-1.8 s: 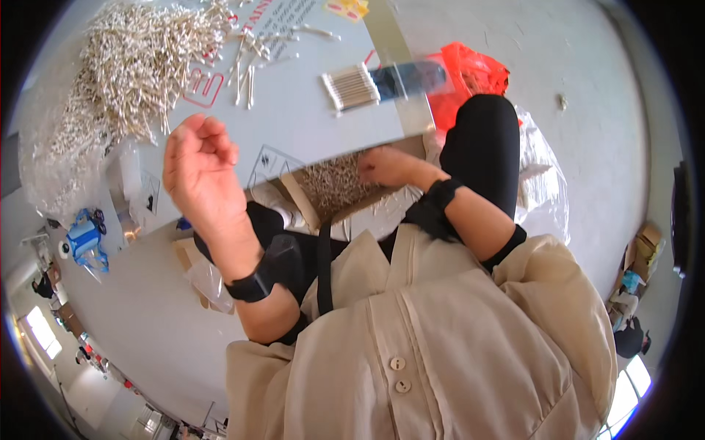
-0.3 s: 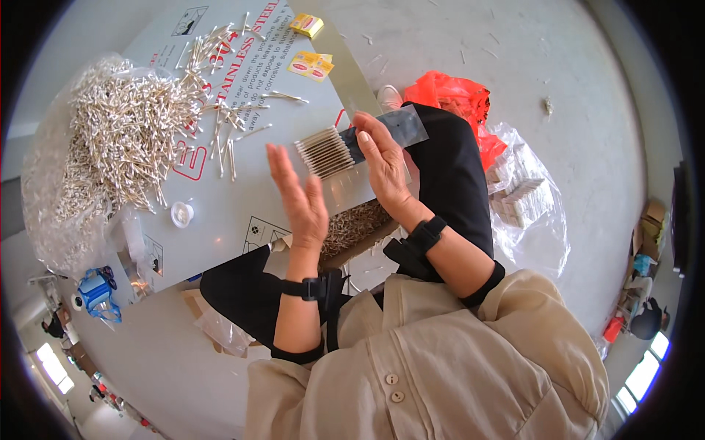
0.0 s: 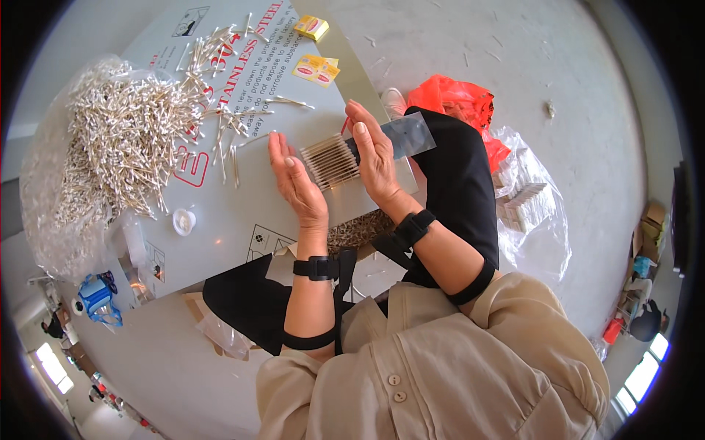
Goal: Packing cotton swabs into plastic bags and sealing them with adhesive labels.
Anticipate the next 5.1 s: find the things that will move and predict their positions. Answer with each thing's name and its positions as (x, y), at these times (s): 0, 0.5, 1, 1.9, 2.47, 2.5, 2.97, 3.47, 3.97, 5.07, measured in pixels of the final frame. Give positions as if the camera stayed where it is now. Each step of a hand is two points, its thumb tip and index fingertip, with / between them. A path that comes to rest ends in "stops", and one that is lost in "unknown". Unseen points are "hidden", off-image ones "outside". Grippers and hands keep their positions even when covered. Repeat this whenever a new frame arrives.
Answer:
left hand: (288, 157)/(272, 134) (284, 160)/(270, 137) (349, 199)/(316, 155) (361, 188)/(323, 151) stops
right hand: (359, 123)/(349, 105) (359, 124)/(349, 108) (370, 160)/(370, 157) (366, 156)/(365, 153) (367, 161)/(364, 161) (367, 161)/(363, 161) (367, 162)/(364, 160) (367, 165)/(363, 156) (367, 164)/(362, 158) (364, 158)/(355, 144)

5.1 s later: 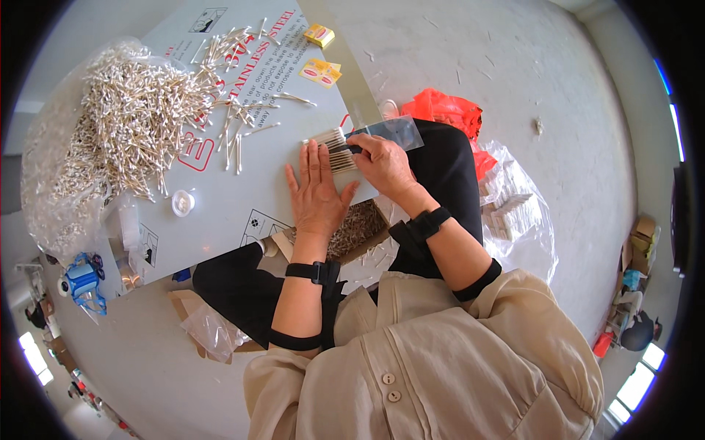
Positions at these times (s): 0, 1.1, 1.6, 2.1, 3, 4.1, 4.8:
dark flat guide strip: (374, 132) (374, 132) (374, 132) (374, 132) hidden hidden (353, 150)
few cotton swabs: hidden (326, 135) (322, 135) (317, 125) stops
right hand: (359, 155)/(351, 142) (353, 145)/(346, 136) (348, 142)/(342, 139) (335, 123)/(332, 117) (346, 146)/(346, 142) (341, 131)/(346, 130) (358, 162)/(351, 137)

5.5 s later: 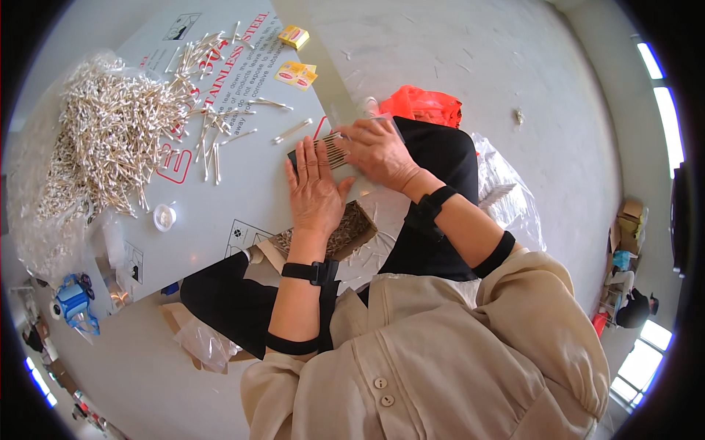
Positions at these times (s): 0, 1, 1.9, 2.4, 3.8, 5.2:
row of cotton swabs: (329, 152) (336, 149) (337, 148) (339, 146) (347, 145) (354, 142)
small clear plastic bag: (386, 131) (384, 134) (368, 140) stops
dark flat guide strip: (295, 158) (294, 162) (294, 164) (292, 164) (374, 117) (374, 117)
left hand: (348, 179)/(318, 142) (353, 172)/(319, 139) (358, 171)/(322, 140) (364, 170)/(329, 136) (327, 141)/(306, 121) (350, 148)/(320, 119)
right hand: (351, 157)/(341, 140) (341, 137)/(346, 129) (353, 137)/(359, 127) (349, 137)/(362, 126) (366, 130)/(360, 132) (370, 125)/(358, 134)

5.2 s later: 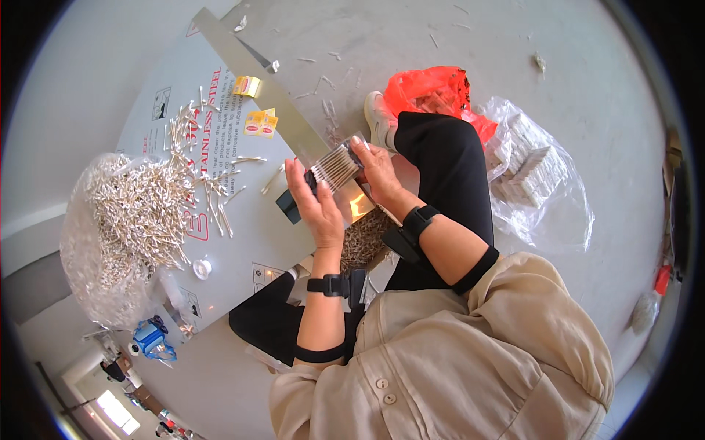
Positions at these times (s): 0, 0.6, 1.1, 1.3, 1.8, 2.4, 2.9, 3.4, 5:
yellow paper label: hidden hidden hidden (252, 129) (250, 134) (320, 201) (322, 191) (313, 186) (310, 189)
left hand: (327, 180)/(294, 159) (361, 194)/(323, 162) (298, 169)/(282, 152) (255, 134)/(243, 130) (251, 132)/(243, 138) (314, 193)/(315, 202) (315, 187)/(321, 193) (306, 186)/(310, 191) (301, 184)/(305, 190)
right hand: (351, 142)/(344, 154) (346, 168)/(349, 165) (346, 160)/(356, 165) (349, 155)/(357, 163) (340, 161)/(342, 158) stops

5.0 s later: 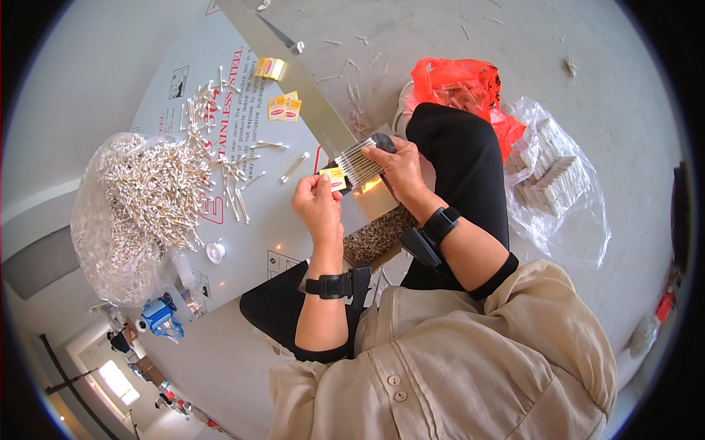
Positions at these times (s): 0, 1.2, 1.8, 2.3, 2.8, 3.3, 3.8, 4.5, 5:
yellow paper label: (333, 178) (347, 174) (350, 169) (350, 168) (354, 165) stops
left hand: (324, 172)/(328, 179) (332, 172)/(334, 168) (335, 169)/(330, 162) (337, 173)/(327, 164) (337, 169)/(331, 157) (340, 170)/(331, 156) (343, 168)/(333, 155) (375, 192)/(336, 162) (363, 192)/(338, 166)
right hand: (364, 149)/(365, 150) (363, 149)/(365, 152) (372, 137)/(370, 151) (381, 135)/(379, 148) (383, 147)/(392, 154) (386, 151)/(395, 156) (386, 146)/(392, 156) (378, 140)/(379, 150) (373, 140)/(381, 154)

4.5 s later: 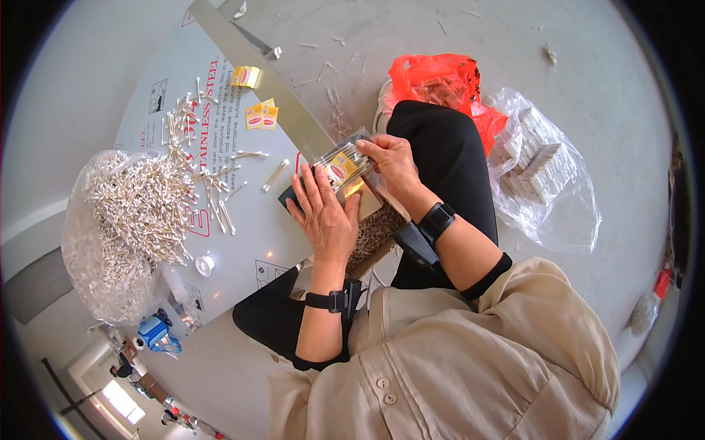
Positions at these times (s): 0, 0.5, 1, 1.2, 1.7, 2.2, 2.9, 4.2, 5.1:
left hand: (357, 194)/(316, 167) (345, 195)/(318, 171) (357, 197)/(323, 168) (356, 194)/(315, 168) (362, 200)/(317, 175) (357, 202)/(329, 172) (351, 196)/(332, 173) (323, 194)/(311, 181) (317, 173)/(315, 174)

